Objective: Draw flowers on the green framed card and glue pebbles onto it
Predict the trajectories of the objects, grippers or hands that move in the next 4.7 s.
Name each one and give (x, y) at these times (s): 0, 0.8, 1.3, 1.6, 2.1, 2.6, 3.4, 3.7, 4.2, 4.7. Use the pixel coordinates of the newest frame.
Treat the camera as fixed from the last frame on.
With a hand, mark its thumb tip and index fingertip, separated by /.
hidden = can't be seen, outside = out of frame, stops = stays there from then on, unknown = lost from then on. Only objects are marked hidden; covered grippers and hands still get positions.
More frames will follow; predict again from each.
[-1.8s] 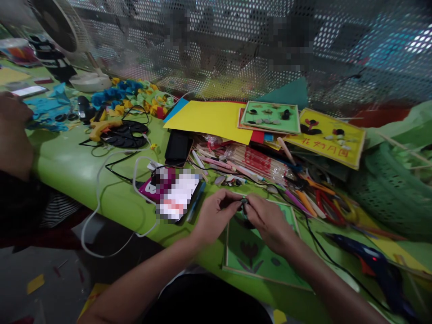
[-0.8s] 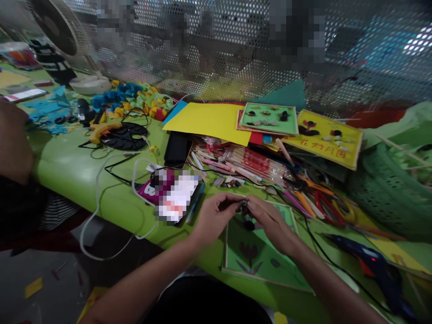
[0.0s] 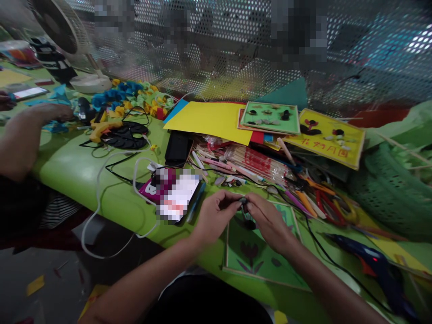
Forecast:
dark grey-green pebble: (244, 202) (243, 202) (243, 201) (242, 201) (242, 201) (243, 203) (242, 200) (233, 191) (231, 190) (230, 189)
left hand: (242, 203)/(241, 200) (244, 203)/(239, 199) (244, 205)/(240, 200) (243, 203)/(239, 199) (244, 203)/(239, 199) (245, 205)/(240, 201) (247, 203)/(238, 200) (237, 193)/(230, 191) (234, 192)/(229, 186) (233, 194)/(230, 183)
right hand: (245, 202)/(248, 213) (245, 203)/(250, 213) (245, 203)/(249, 214) (243, 202)/(250, 214) (245, 202)/(250, 213) (247, 202)/(252, 215) (254, 200)/(258, 213) (228, 268)/(225, 282) (240, 213)/(237, 215) (244, 218)/(242, 219)

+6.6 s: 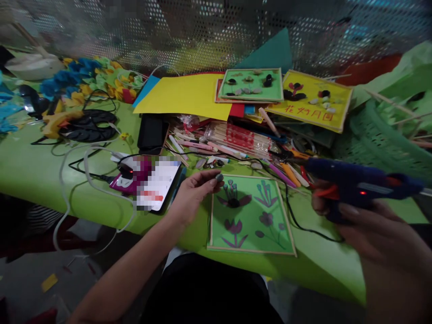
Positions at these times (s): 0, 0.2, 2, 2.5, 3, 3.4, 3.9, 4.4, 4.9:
dark grey-green pebble: (219, 178) (220, 180) (220, 182) (220, 182) (220, 181) (220, 181) (220, 180) (223, 180) (260, 198)
blue hot glue gun: (358, 181) (310, 182) hidden hidden (270, 193) (270, 193) (266, 195) (333, 179) (388, 204)
left hand: (220, 180)/(218, 172) (221, 181)/(219, 174) (222, 183)/(221, 177) (223, 183)/(222, 178) (222, 183)/(221, 178) (222, 183)/(220, 177) (219, 183)/(219, 177) (223, 182)/(219, 175) (256, 201)/(263, 198)
right hand: (334, 197)/(321, 193) (294, 197)/(288, 193) unknown

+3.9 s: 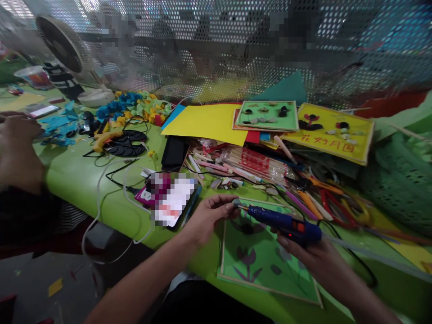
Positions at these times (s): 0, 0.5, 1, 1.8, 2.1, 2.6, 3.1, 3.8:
dark grey-green pebble: (236, 202) (249, 204) (297, 231) hidden hidden hidden hidden hidden
blue hot glue gun: (285, 225) (366, 217) outside outside outside outside outside outside
left hand: (236, 206)/(235, 199) (240, 206)/(236, 197) (274, 230)/(281, 227) (283, 229)/(290, 231) (283, 232)/(287, 234) (280, 232)/(287, 235) (280, 234)/(292, 234) (285, 233)/(290, 234)
right hand: (278, 237)/(274, 230) (355, 234)/(333, 234) (420, 267)/(400, 263) outside/(424, 277) outside/(431, 285) outside/(428, 297) outside outside

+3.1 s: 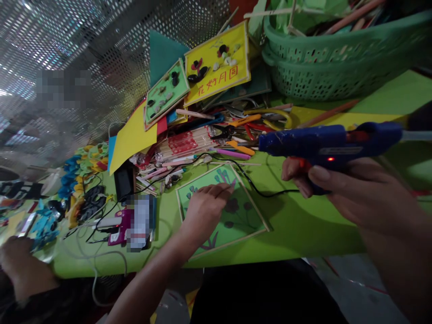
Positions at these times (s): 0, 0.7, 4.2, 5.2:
blue hot glue gun: (329, 147) (328, 146) (226, 184) (179, 204)
left hand: (223, 197)/(234, 189) (226, 193)/(230, 191) (135, 189)/(157, 185) (142, 187)/(161, 176)
right hand: (304, 168)/(306, 187) (305, 168)/(306, 186) (247, 160)/(251, 155) (163, 180)/(161, 179)

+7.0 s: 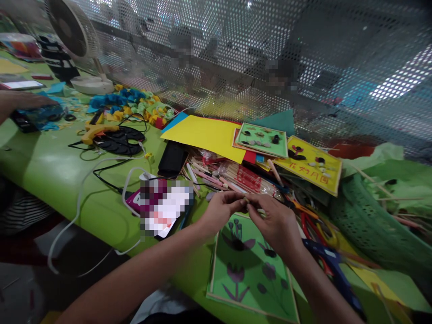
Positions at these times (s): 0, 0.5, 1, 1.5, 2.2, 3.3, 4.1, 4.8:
left hand: (255, 202)/(252, 200) (254, 201)/(252, 202) (254, 203)/(251, 200) (253, 200)/(251, 200) (254, 199)/(251, 199) (255, 198)/(251, 201) (251, 201)/(248, 201) (245, 203)/(250, 202)

